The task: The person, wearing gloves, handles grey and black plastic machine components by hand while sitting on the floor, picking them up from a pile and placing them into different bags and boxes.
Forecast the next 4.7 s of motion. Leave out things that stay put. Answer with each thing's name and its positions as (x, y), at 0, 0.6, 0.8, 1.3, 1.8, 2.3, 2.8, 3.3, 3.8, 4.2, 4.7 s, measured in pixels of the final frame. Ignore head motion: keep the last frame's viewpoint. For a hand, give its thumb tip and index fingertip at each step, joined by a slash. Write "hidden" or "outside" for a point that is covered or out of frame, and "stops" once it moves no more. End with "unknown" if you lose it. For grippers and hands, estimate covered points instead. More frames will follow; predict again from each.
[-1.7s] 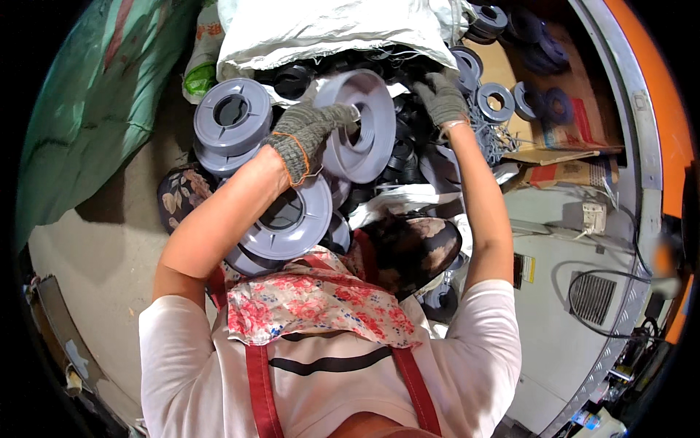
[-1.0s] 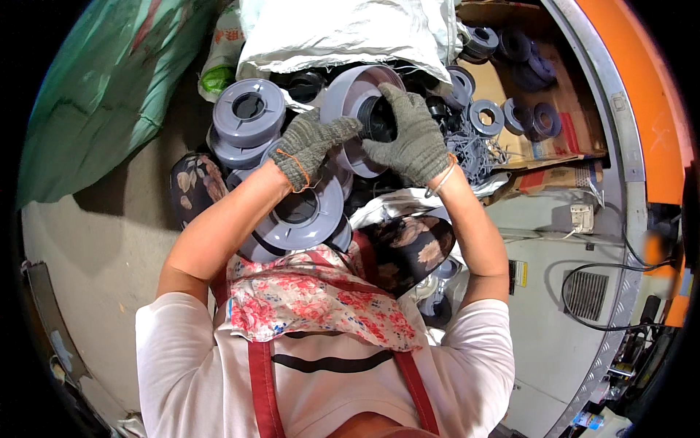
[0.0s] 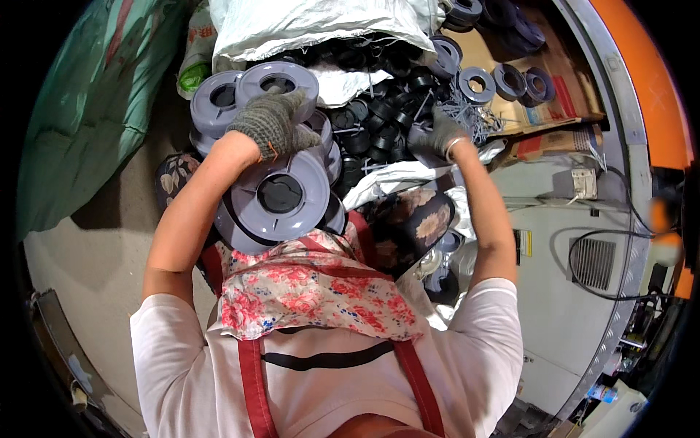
grey plastic ring: (429, 148) (378, 110) (378, 89) (378, 96) (370, 108) (358, 66) (300, 75) hidden hidden hidden hidden
black plastic cap: hidden hidden hidden (392, 91) (378, 111) hidden hidden hidden hidden hidden hidden
grey plastic ring: hidden hidden hidden hidden hidden (381, 135) (386, 119) (336, 67) (382, 109) (386, 120) (390, 92)
black plastic cap: hidden hidden hidden hidden hidden hidden hidden (386, 94) (396, 109) (404, 119) (409, 105)
left hand: (306, 136)/(301, 90) (376, 150)/(379, 99) (375, 132)/(359, 78) (363, 104)/(368, 84) (346, 135)/(358, 99) (363, 120)/(351, 48) (377, 103)/(353, 63) (354, 60)/(346, 65) (342, 133)/(372, 106) (376, 130)/(383, 107) (398, 125)/(396, 103)
right hand: (414, 140)/(431, 114) (416, 83)/(419, 84) (402, 121)/(406, 119) (381, 117)/(396, 76) (364, 143)/(376, 78) (383, 92)/(378, 106) (399, 114)/(416, 96) (393, 84)/(397, 83) (387, 129)/(400, 78) (386, 139)/(394, 98) (389, 144)/(394, 132)

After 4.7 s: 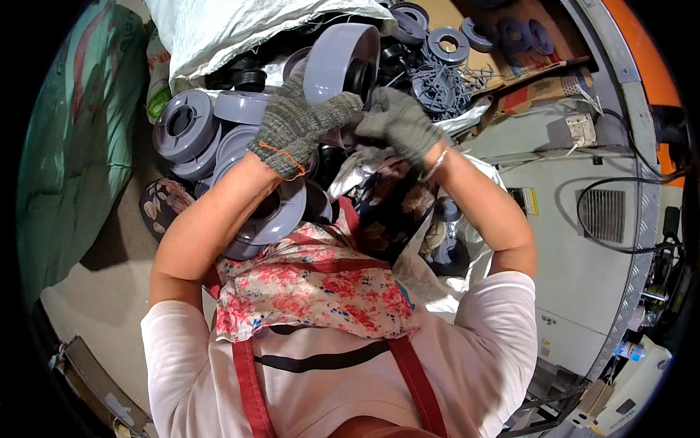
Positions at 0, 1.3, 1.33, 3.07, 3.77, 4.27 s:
grey plastic ring: (341, 70) (308, 70) (308, 70) (308, 70) (308, 70) (268, 66)
grey plastic ring: hidden (427, 127) (421, 120) (328, 98) (167, 68) hidden
left hand: (351, 103)/(346, 80) (359, 136)/(376, 85) (363, 135)/(389, 93) (329, 114)/(333, 94) (190, 101)/(152, 64) (147, 110)/(137, 106)
right hand: (347, 125)/(356, 111) (432, 116)/(440, 99) (427, 105)/(433, 92) (345, 114)/(352, 67) (247, 107)/(253, 75) (235, 85)/(240, 49)

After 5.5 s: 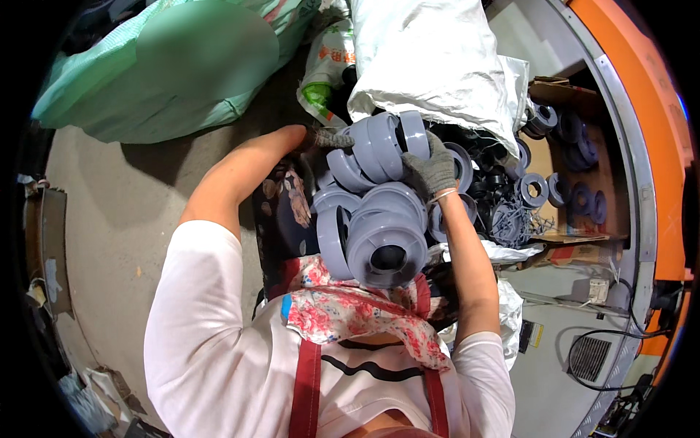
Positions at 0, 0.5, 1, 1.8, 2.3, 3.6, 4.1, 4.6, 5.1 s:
grey plastic ring: (413, 138) (448, 153) hidden hidden hidden hidden hidden hidden hidden
stack of grey plastic rings: (375, 148) (403, 137) hidden hidden hidden hidden hidden hidden hidden
stack of grey plastic rings: (385, 243) (385, 243) (385, 243) (385, 243) (391, 230) (422, 238) outside hidden hidden
grey plastic ring: (332, 243) (332, 243) (332, 243) (333, 254) (344, 232) (389, 161) (484, 160) hidden hidden
grey plastic ring: hidden hidden (388, 284) (388, 284) (388, 284) (388, 284) (388, 284) (388, 284) (382, 255)
left hand: (351, 137)/(354, 141) (381, 137)/(385, 100) unknown
right hand: (404, 156)/(425, 132) (425, 175)/(461, 155) unknown

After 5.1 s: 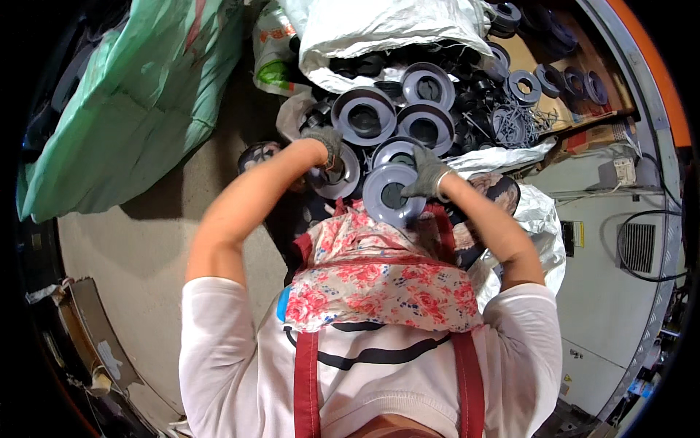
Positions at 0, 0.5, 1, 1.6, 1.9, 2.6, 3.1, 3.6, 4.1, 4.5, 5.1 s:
grey plastic ring: (394, 195) (398, 177) (420, 149) (408, 140) (393, 144) (385, 148) (384, 157) (434, 135) hidden hidden hidden
grey plastic ring: (335, 171) (345, 149) (357, 124) (330, 136) (331, 156) (351, 183) (348, 183) (356, 132) hidden hidden hidden
grey plastic ring: (428, 88) (428, 88) (428, 88) (428, 88) (428, 88) (422, 88) (430, 107) (507, 115) hidden hidden hidden
left hand: (334, 167)/(331, 147) (348, 147)/(343, 114) (360, 121)/(361, 93) (309, 137)/(310, 131) (311, 161)/(299, 151) (337, 179)/(316, 170) (338, 179)/(321, 170) (393, 159)/(363, 112) unknown
right hand: (405, 194)/(417, 147) (403, 173)/(428, 141) (429, 151)/(447, 117) (419, 137)/(437, 113) (404, 142)/(425, 114) (428, 101)/(431, 107) (426, 137)/(422, 137) (451, 116)/(438, 110) unknown

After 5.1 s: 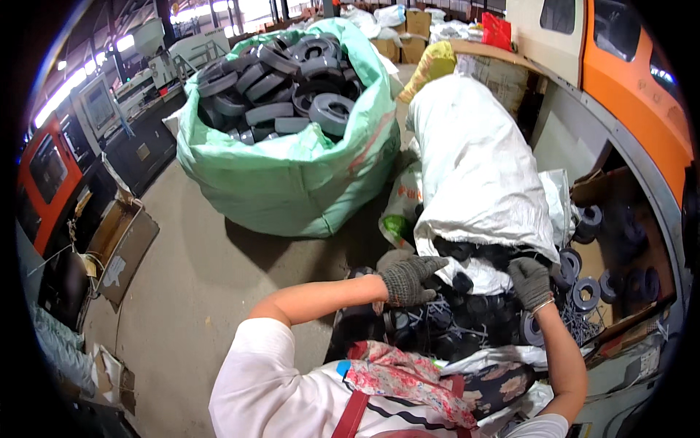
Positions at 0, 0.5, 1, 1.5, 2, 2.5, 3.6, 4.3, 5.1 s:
grey plastic ring: (585, 293) (585, 293) (585, 293) (586, 295) (548, 315) hidden hidden hidden hidden
grey plastic ring: (564, 269) (564, 269) (564, 269) (564, 269) (513, 309) (496, 319) hidden hidden hidden
grey plastic ring: hidden (575, 255) (575, 255) (575, 255) (478, 283) (467, 344) (467, 344) (451, 319) (442, 310)
grey plastic ring: hidden (611, 271) (611, 271) (611, 271) (611, 271) (588, 274) (510, 309) (496, 311) hidden
grey plastic ring: hidden (633, 272) (633, 272) (633, 272) (633, 272) (612, 281) (545, 305) (511, 313) (511, 313)
left hand: (428, 292)/(445, 260) (468, 274)/(486, 245) (476, 220)/(484, 201) (467, 220)/(482, 203) (483, 222)/(492, 204) (478, 221)/(489, 204) (485, 261)/(486, 236) (475, 318)/(466, 295) (449, 321)/(453, 295)
right hand: (513, 267)/(513, 264) (596, 293)/(598, 299) (578, 275)/(587, 282) (577, 276)/(595, 279) (532, 309)/(543, 301) (592, 284)/(612, 281) (530, 306)/(540, 301) (545, 290)/(550, 290) (533, 310)/(539, 309)

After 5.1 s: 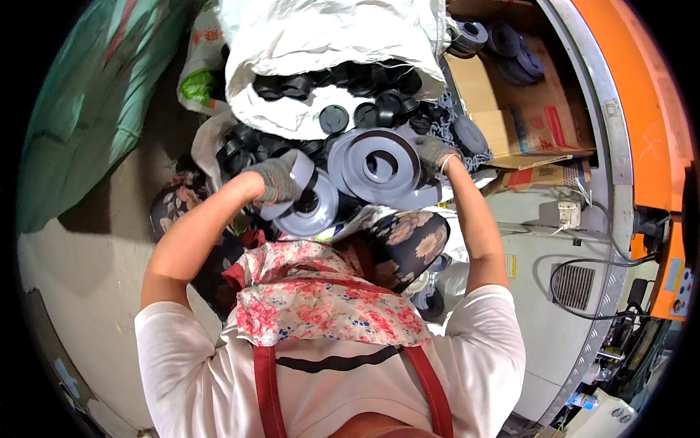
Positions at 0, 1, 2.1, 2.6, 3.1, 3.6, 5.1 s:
grey plastic ring: (287, 184) (242, 149) (230, 151) (195, 173) stops
black plastic cap: hidden (287, 122) hidden hidden hidden hidden (226, 166)
grey plastic ring: (307, 204) (307, 204) (307, 204) (300, 185) (239, 117) (266, 136) (270, 131)
left hand: (301, 195)/(294, 154) (254, 133)/(262, 133) (277, 156)/(283, 131) (288, 156)/(267, 130) (265, 128)/(263, 123) (267, 128)/(276, 125) (287, 164)/(287, 126)
right hand: (408, 145)/(414, 140) (301, 132)/(310, 116) (303, 129)/(288, 166) (301, 210)/(307, 170) (343, 120)/(352, 113) (320, 130)/(324, 118) (295, 161)/(303, 138)

